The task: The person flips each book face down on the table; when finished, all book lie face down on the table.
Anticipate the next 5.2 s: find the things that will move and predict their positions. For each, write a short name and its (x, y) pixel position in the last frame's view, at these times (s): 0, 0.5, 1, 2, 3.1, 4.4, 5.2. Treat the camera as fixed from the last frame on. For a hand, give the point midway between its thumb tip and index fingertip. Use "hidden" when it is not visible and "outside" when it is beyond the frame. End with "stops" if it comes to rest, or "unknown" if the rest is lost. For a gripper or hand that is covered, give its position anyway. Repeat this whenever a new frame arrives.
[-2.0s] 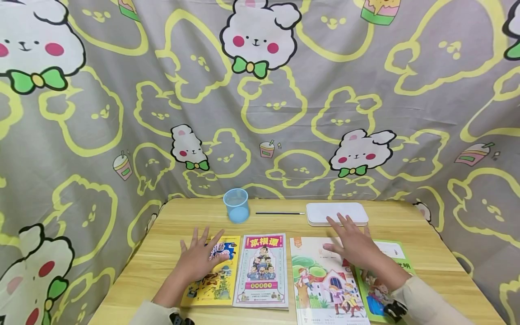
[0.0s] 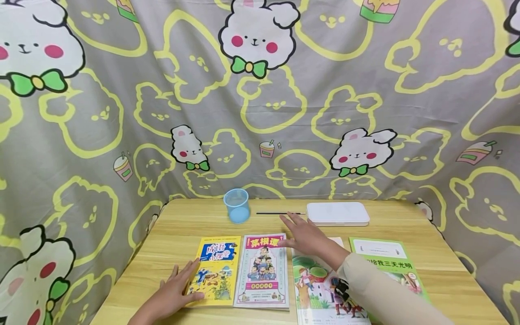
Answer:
left hand: (201, 278) (197, 287) (197, 289) unknown
right hand: (280, 231) (269, 232) (259, 233) (236, 240) (233, 247) stops

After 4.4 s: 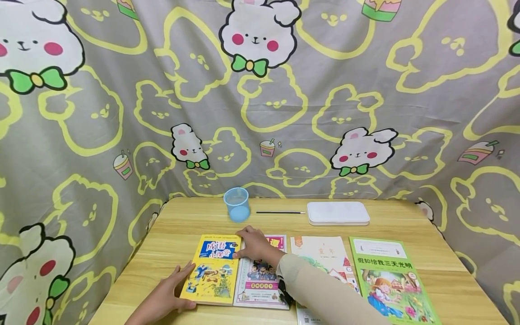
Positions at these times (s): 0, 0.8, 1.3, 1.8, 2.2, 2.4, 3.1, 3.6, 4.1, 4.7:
yellow book: (212, 267) (211, 265) (212, 264) (213, 262) (214, 261) (214, 259) stops
left hand: (196, 286) (194, 278) (193, 271) (194, 270) (195, 269) (195, 269) (199, 267) (203, 269) (207, 270) (207, 271)
right hand: (233, 246) (234, 246) (234, 246) (234, 246) (233, 246) (232, 246) (230, 242) (225, 235) (220, 222) (218, 219)

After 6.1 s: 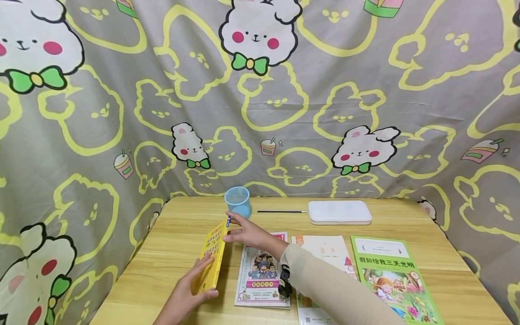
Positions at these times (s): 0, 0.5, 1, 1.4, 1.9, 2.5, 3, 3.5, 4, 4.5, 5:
left hand: (216, 276) (218, 280) (217, 286) (215, 289) (213, 290) unknown
right hand: (223, 225) (227, 230) (231, 234) (234, 239) (235, 243) (237, 245) (237, 245) (237, 244) (247, 243) (259, 243) (274, 242)

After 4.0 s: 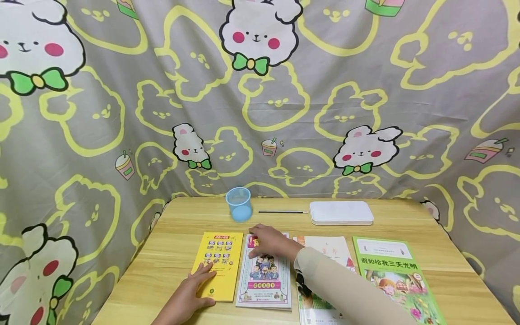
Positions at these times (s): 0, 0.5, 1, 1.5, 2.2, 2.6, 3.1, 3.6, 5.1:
right hand: (248, 244) (260, 244) (275, 243) (280, 246) stops

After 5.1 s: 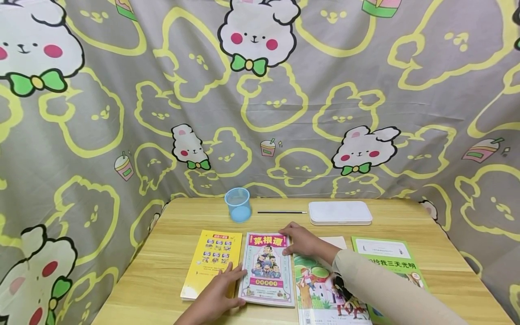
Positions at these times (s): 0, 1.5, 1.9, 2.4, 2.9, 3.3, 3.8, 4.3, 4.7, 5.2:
pale blue book with pink title: (267, 267) (269, 264) (270, 262) (271, 262) (270, 260) (271, 259) (272, 258) (274, 258) (270, 257) (262, 256)
left hand: (247, 291) (247, 272) (251, 269) (253, 269) (254, 270) (256, 271) (258, 270) (260, 271) (258, 270) (253, 269)

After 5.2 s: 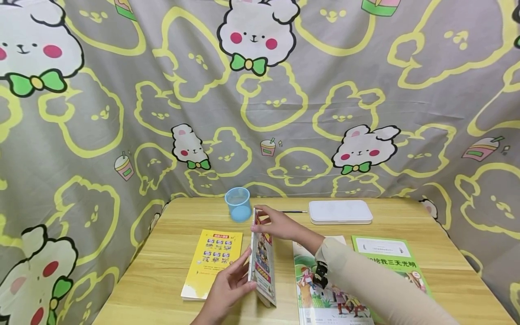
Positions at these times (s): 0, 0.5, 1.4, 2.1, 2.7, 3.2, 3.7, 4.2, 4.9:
pale blue book with pink title: (262, 255) (254, 256) (256, 254) (261, 255) (263, 256) (264, 258) (265, 260) (265, 264) (266, 266)
left hand: (254, 269) (249, 267) (257, 263) (268, 268) (274, 275) (274, 278) (276, 283) unknown
right hand: (252, 217) (249, 215) (255, 216) (265, 219) (271, 221) (276, 225) (280, 231) (284, 237) (286, 240)

